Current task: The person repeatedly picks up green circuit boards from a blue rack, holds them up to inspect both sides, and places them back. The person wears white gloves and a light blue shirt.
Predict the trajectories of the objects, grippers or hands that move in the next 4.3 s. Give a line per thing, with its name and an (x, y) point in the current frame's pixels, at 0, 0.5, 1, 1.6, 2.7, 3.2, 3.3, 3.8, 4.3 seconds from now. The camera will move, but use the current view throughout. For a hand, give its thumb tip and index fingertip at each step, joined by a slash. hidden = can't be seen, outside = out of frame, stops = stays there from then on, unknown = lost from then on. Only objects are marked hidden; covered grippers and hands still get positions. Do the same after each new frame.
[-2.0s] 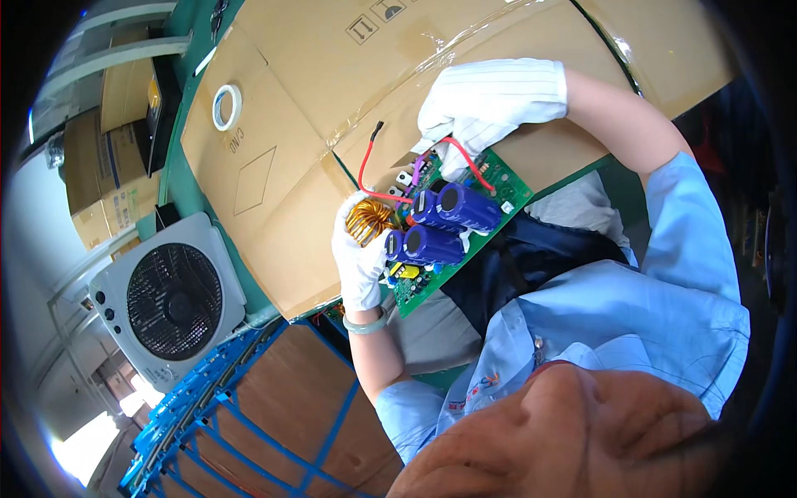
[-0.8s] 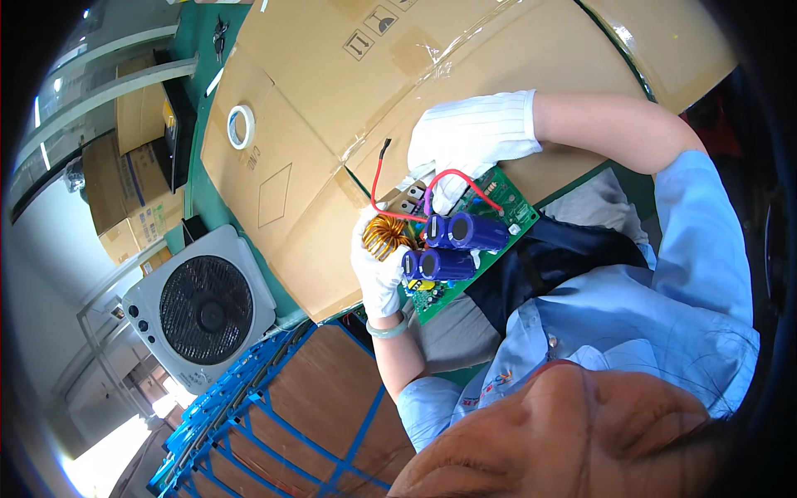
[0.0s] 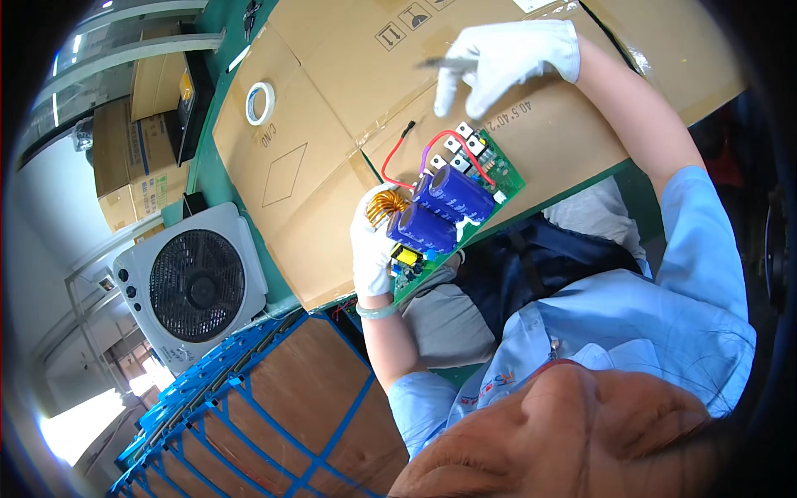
green circuit board with blue capacitors and copper coil: (442, 212) (455, 203) (423, 190) (425, 197) (431, 193) (430, 194) (431, 194) (431, 194) (425, 201)
small flat gray metal tool: (446, 63) (457, 62) (473, 94) (485, 81) (489, 78) (490, 79) (490, 80) (490, 80) (472, 95)
left hand: (406, 210)/(392, 188) (411, 216)/(375, 193) (382, 235)/(368, 215) (373, 237)/(366, 215) (377, 243)/(370, 220) (373, 236)/(370, 219) (371, 232)/(369, 218) (373, 227)/(369, 212) (364, 224)/(359, 206)
right hand: (481, 120)/(456, 109) (450, 93)/(446, 81) (476, 129)/(468, 118) (501, 132)/(480, 109) (504, 126)/(486, 102) (507, 128)/(488, 104) (507, 128)/(488, 104) (506, 129)/(487, 104) (494, 147)/(464, 129)

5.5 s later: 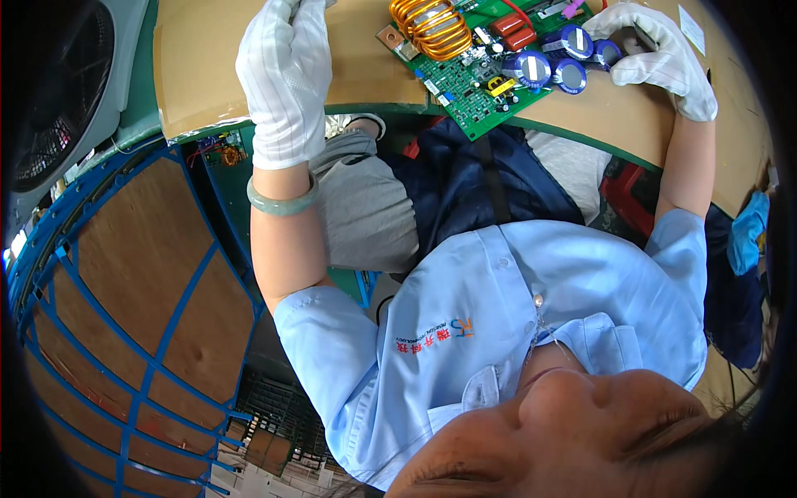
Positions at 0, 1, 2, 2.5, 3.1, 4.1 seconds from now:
green circuit board with blue capacitors and copper coil: (492, 47) (506, 35) (454, 9) (455, 12) (461, 12) (466, 20)
small flat gray metal tool: (645, 37) (621, 41) outside outside outside hidden
left hand: (276, 19)/outside (470, 56)/(482, 8) (419, 93)/(423, 43) (422, 102)/(419, 51) (422, 90)/(426, 45) (432, 95)/(421, 42)
right hand: (611, 87)/(596, 32) (604, 81)/(575, 29) outside outside outside outside

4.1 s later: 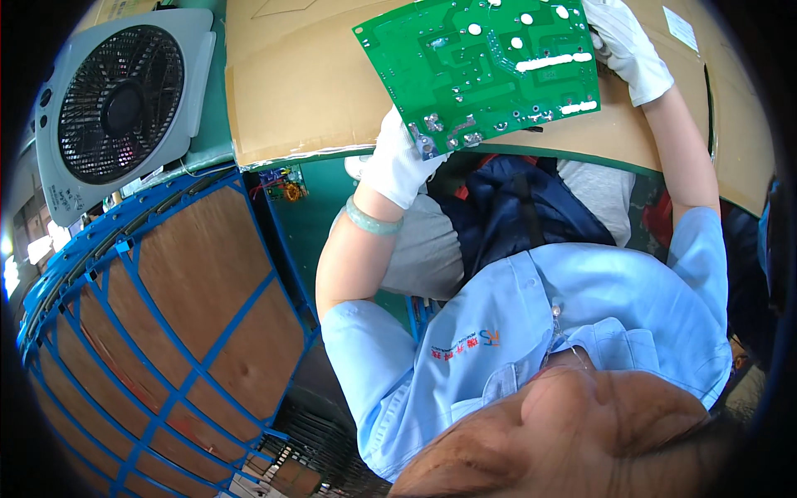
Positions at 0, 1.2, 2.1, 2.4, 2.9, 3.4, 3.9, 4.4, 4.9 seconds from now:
left hand: (462, 135)/(451, 91) (420, 89)/(449, 78) (445, 127)/(444, 92) (456, 134)/(452, 91) (456, 131)/(456, 91) (457, 132)/(452, 88) (452, 133)/(448, 93) (420, 95)/(446, 85) (405, 80)/(446, 74)
right hand: outside (578, 4)/outside (560, 7)/outside (551, 6)/(523, 1) (553, 0)/outside outside outside outside outside

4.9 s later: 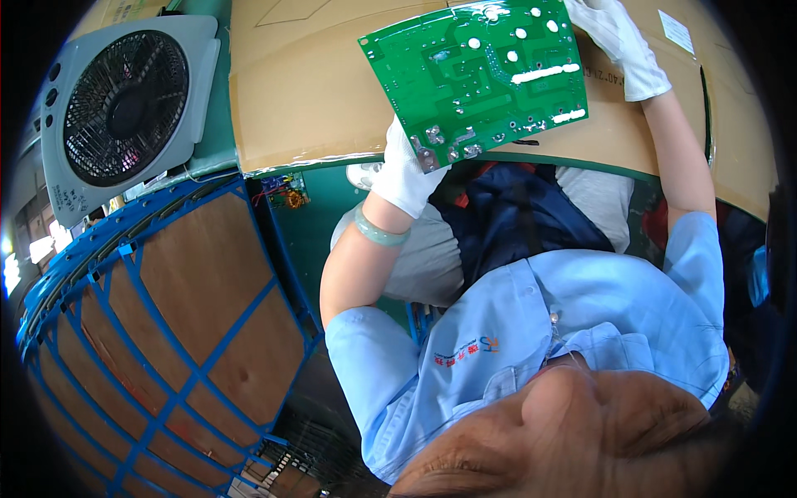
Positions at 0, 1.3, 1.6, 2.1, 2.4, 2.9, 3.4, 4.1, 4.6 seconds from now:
left hand: (405, 90)/(445, 84) (416, 100)/(447, 88) (429, 110)/(461, 90) (416, 98)/(451, 83) (430, 106)/(447, 88) (415, 105)/(437, 92) (422, 111)/(440, 93) (453, 135)/(453, 96) (449, 150)/(451, 115)
right hand: (557, 2)/outside outside outside outside outside outside outside (573, 1)/outside (569, 5)/outside

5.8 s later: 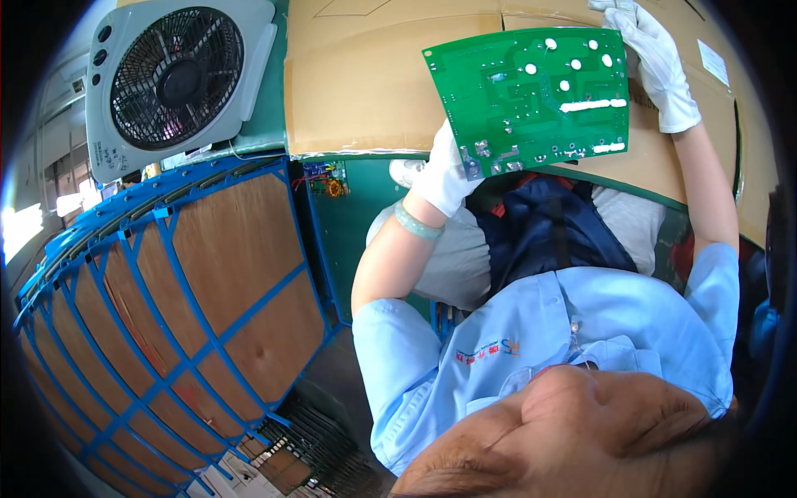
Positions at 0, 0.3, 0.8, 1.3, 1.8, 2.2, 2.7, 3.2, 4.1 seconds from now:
green circuit board with blue capacitors and copper coil: (533, 100) (534, 100) (534, 99) (435, 87) (483, 86) (510, 95) (510, 96) (511, 96) (503, 96)
small flat gray metal tool: (625, 9) (625, 8) (626, 9) (627, 11) (630, 8) (579, 31) (563, 45) stops
left hand: (484, 127)/(504, 106) (469, 107)/(499, 98) (482, 122)/(503, 105) (376, 116)/(385, 93) (526, 154)/(520, 126) (525, 163)/(510, 126) (494, 154)/(492, 136) (491, 166)/(491, 140) (475, 158)/(475, 147)
right hand: (610, 15)/(595, 8) (610, 17)/(596, 10) (610, 16)/(597, 10) (609, 13)/(598, 12) (612, 15)/(599, 12) (583, 51)/(575, 42) (577, 62)/(569, 55) stops

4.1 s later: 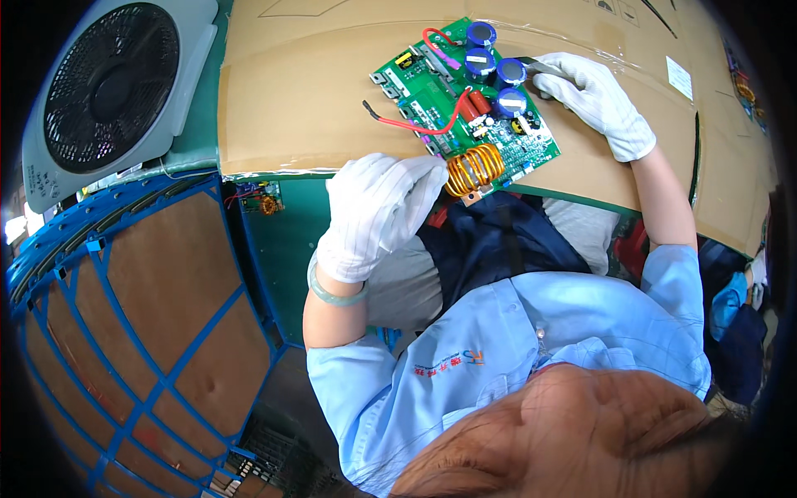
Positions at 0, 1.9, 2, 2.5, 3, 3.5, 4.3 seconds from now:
green circuit board with blue capacitors and copper coil: (466, 110) (518, 126) (521, 124) (532, 115) (532, 109) stops
left hand: (431, 177)/(432, 166) (470, 142)/(464, 33) (477, 160)/(487, 49) (495, 100)/(484, 36) (462, 62)/(476, 29) (482, 86)/(482, 39) (437, 62)/(434, 21)
right hand: (543, 80)/(530, 70) (569, 184)/(590, 120) (571, 178)/(587, 117) (604, 143)/(596, 82) (604, 129)/(595, 68) (604, 121)/(598, 63) (602, 121)/(590, 63)

